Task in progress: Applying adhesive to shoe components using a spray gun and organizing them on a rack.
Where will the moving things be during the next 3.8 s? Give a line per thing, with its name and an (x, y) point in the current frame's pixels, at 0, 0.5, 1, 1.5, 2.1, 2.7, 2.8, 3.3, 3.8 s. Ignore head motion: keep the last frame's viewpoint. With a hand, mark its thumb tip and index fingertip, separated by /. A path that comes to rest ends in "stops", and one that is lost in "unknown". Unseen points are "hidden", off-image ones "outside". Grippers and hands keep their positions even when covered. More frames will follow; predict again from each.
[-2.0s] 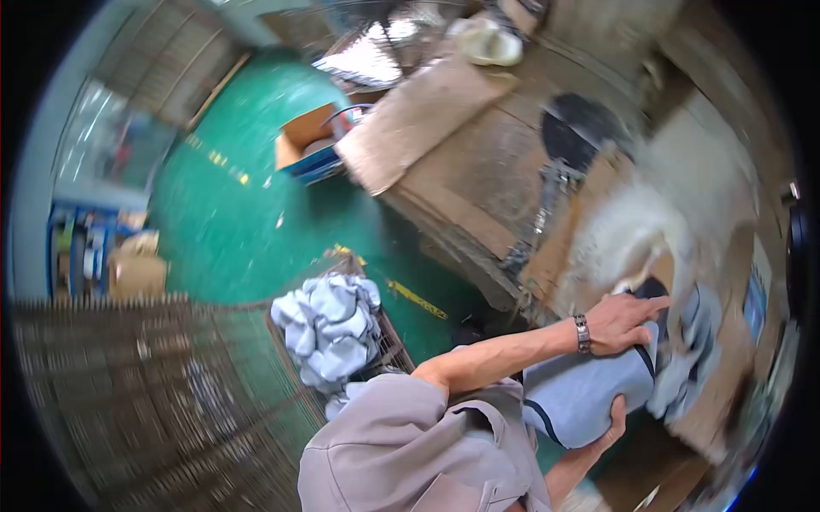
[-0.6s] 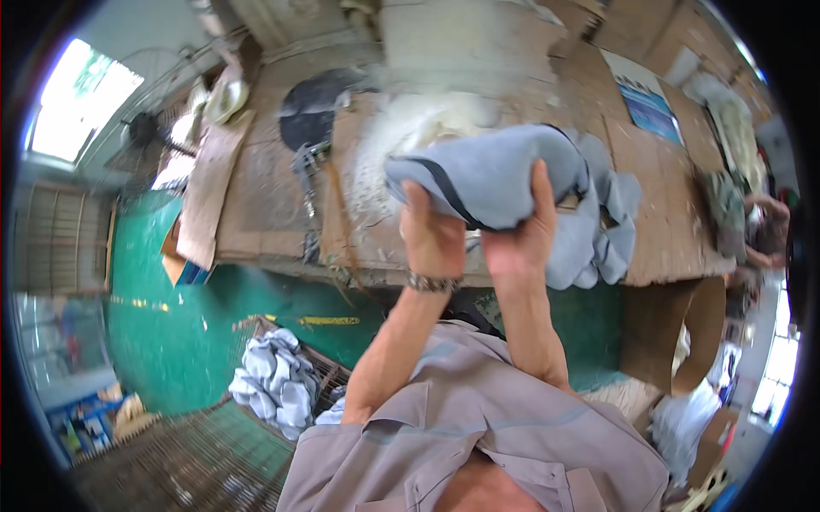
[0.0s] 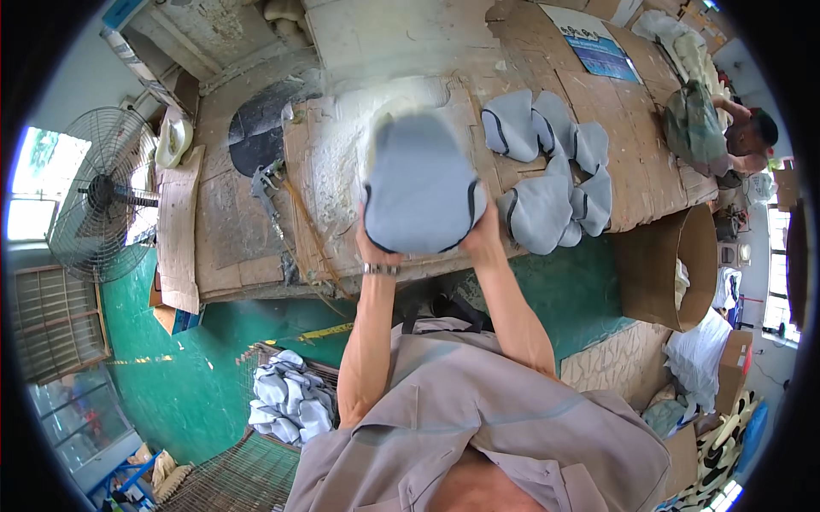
stack of grey fabric shoe uppers: (420, 189) (420, 209) (418, 202) (424, 203) (416, 179) (424, 175) (421, 174) (411, 186) (411, 186)
left hand: (361, 204)/(382, 188) (357, 223)/(376, 209) (358, 213)/(375, 203) (338, 233)/(338, 228) (429, 245)/(434, 192) (441, 225)/(451, 183) (435, 224)/(447, 181) (425, 240)/(435, 184) (408, 252)/(409, 197)
right hand: (489, 181)/(457, 174) (478, 186)/(454, 181) (475, 188)/(460, 186) (475, 198)/(471, 204) (461, 212)/(446, 206) (448, 223)/(426, 223) (439, 220)/(414, 220) (435, 250)/(430, 244) (440, 202)/(440, 190)

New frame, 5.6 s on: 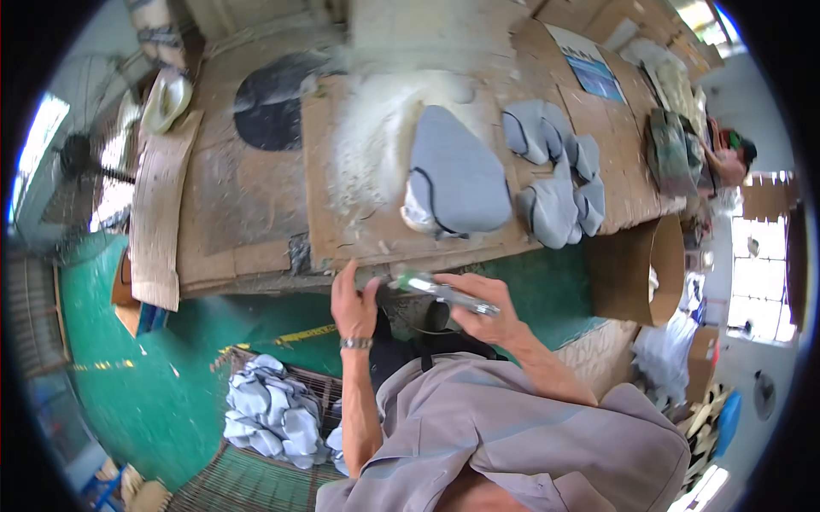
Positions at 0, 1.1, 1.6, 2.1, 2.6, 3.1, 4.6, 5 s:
metal spray gun with green collar: (442, 292) (675, 389) (677, 401) (661, 409) (602, 411) (495, 462) (653, 405) (658, 389)
left hand: (374, 283)/(354, 264) (447, 235)/(457, 166) (362, 352)/(352, 332) (359, 384)/(360, 390) (370, 340)/(366, 338) (360, 407)/(365, 409) (357, 362)/(354, 360) (370, 378)/(369, 378)
right hand: (449, 304)/(441, 279) (647, 412)/(660, 368) (653, 407)/(671, 371) (649, 421)/(669, 380) (594, 409)/(595, 375) (506, 441)/(497, 422) (646, 409)/(663, 371) (627, 389)/(636, 356)

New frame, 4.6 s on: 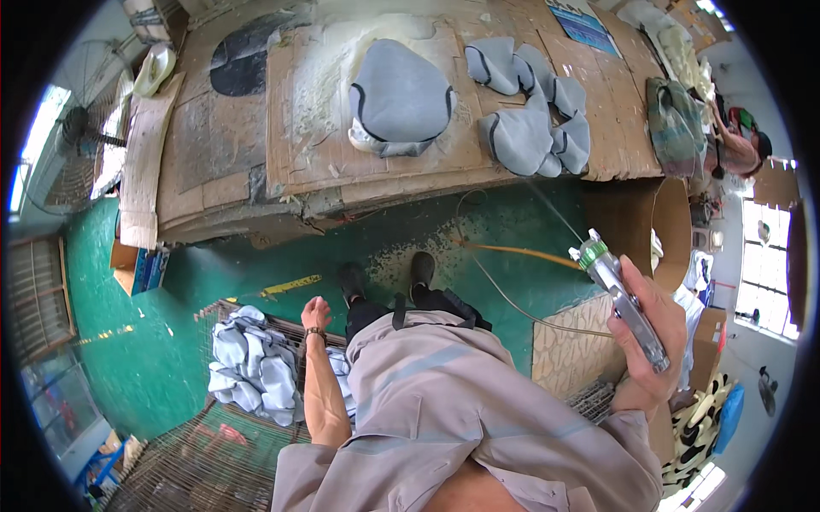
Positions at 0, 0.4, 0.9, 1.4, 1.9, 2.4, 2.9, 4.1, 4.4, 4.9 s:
metal spray gun with green collar: (620, 300) (633, 274) (614, 298) (590, 411) (451, 297) (624, 244) (624, 405) outside (515, 485) (543, 462)
left hand: (321, 295)/(320, 296) (337, 317)/(338, 318) (336, 329)/(341, 328) (329, 312)/(332, 315) (309, 310)/(315, 309) (352, 347)/(359, 352) (323, 332)/(331, 336) (307, 301)/(313, 301) (379, 167)/(370, 141) (406, 119)/(397, 100)
right hand: (617, 319)/(633, 256) (584, 286)/(589, 237) (580, 316)/(592, 246) (519, 433)/(526, 379) (447, 340)/(467, 303) (604, 281)/(594, 249) (598, 419)/(641, 365) outside/(476, 508) (516, 492)/(537, 464) (535, 468)/(570, 432)

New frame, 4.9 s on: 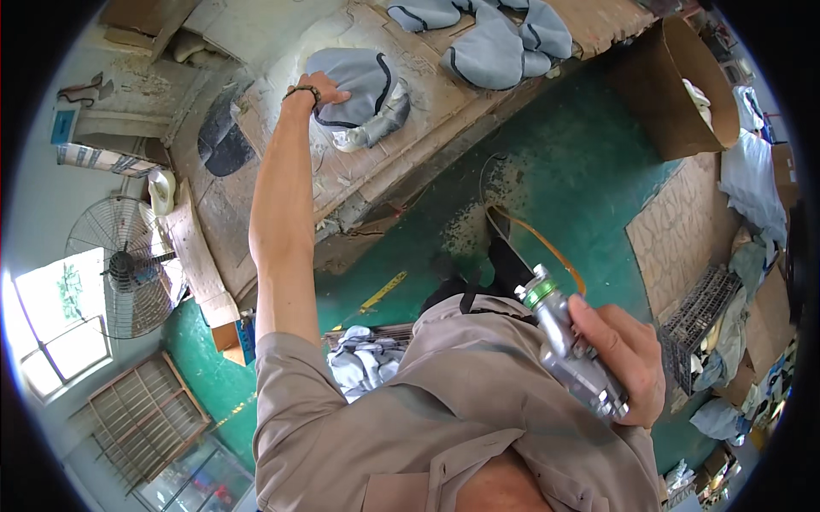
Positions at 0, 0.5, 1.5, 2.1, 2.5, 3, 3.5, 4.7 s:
metal spray gun with green collar: (570, 346) (609, 321) (620, 143) (608, 144) (643, 131) (678, 166) (678, 153) (546, 177)
grey shoe upper with black trim: (350, 86) (351, 89) (338, 83) (338, 83) (338, 83) (338, 83) (338, 83) (238, 108)
left hand: (349, 99)/(338, 91) (345, 101)/(333, 98) (413, 307)/(411, 312) (395, 290)/(396, 289) (409, 295)/(410, 295) (407, 289)/(404, 288) (334, 129)/(322, 117) (216, 130)/(212, 126)
right hand: (574, 359)/(581, 292) (608, 334)/(611, 275) (639, 171)/(591, 86) (624, 184)/(588, 84) (646, 178)/(619, 91) (680, 204)/(655, 118) (691, 181)/(660, 126) (575, 241)/(526, 112)

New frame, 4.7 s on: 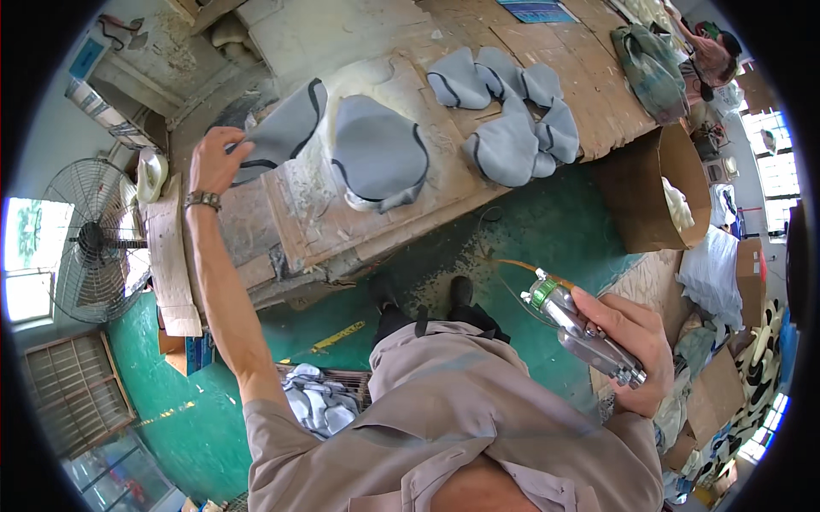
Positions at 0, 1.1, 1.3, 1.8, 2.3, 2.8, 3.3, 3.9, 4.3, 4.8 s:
metal spray gun with green collar: (582, 330) (541, 343) (586, 338) (608, 359) (467, 465) (419, 511) (505, 488) (640, 361) (664, 292) (644, 264)
grey shoe upper with black trim: (279, 132) (227, 162) stops
left hand: (247, 145)/(242, 138) (305, 298)/(301, 288) (343, 351)/(340, 347) (367, 367)/(367, 361) (357, 356)/(357, 352) (362, 375)/(366, 366) (352, 367)/(351, 362) (382, 363)/(380, 359) (400, 368)/(399, 362) (383, 328)/(380, 325)
right hand: (585, 369)/(586, 286) (544, 361)/(542, 292) (577, 365)/(582, 296) (603, 379)/(613, 319) (476, 472)/(467, 437) outside/(408, 499) (509, 489)/(512, 466) (636, 374)/(645, 331) (665, 304)/(664, 259) (642, 294)/(637, 226)

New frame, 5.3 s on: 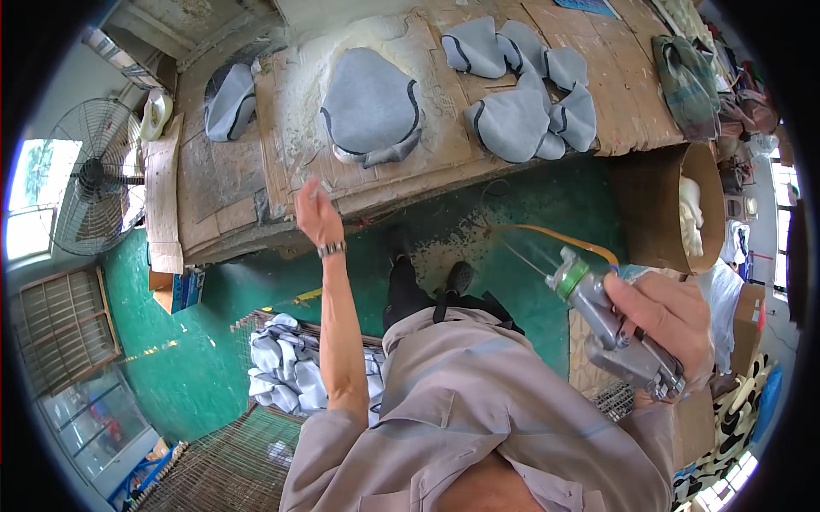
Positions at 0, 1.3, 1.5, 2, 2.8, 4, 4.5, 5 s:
metal spray gun with green collar: (611, 324) (539, 311) (472, 283) (427, 295) (580, 403) (306, 478) (416, 480) (551, 430)
grey shoe upper with black trim: (370, 101) (289, 102) (250, 82) (267, 79) stops
left hand: (333, 183)/(325, 173) (258, 98)/(254, 90) (217, 76)/(213, 69) (256, 121)/(247, 101) (351, 336)/(351, 333) (342, 326)/(343, 323) (320, 243)/(320, 236) (353, 120)/(345, 105)
right hand: (614, 338)/(636, 271) (545, 341)/(547, 263) (479, 315)/(469, 238) (444, 337)/(435, 241) (583, 416)/(598, 357) (331, 485)/(278, 454) (439, 485)/(419, 463) (552, 428)/(566, 394)

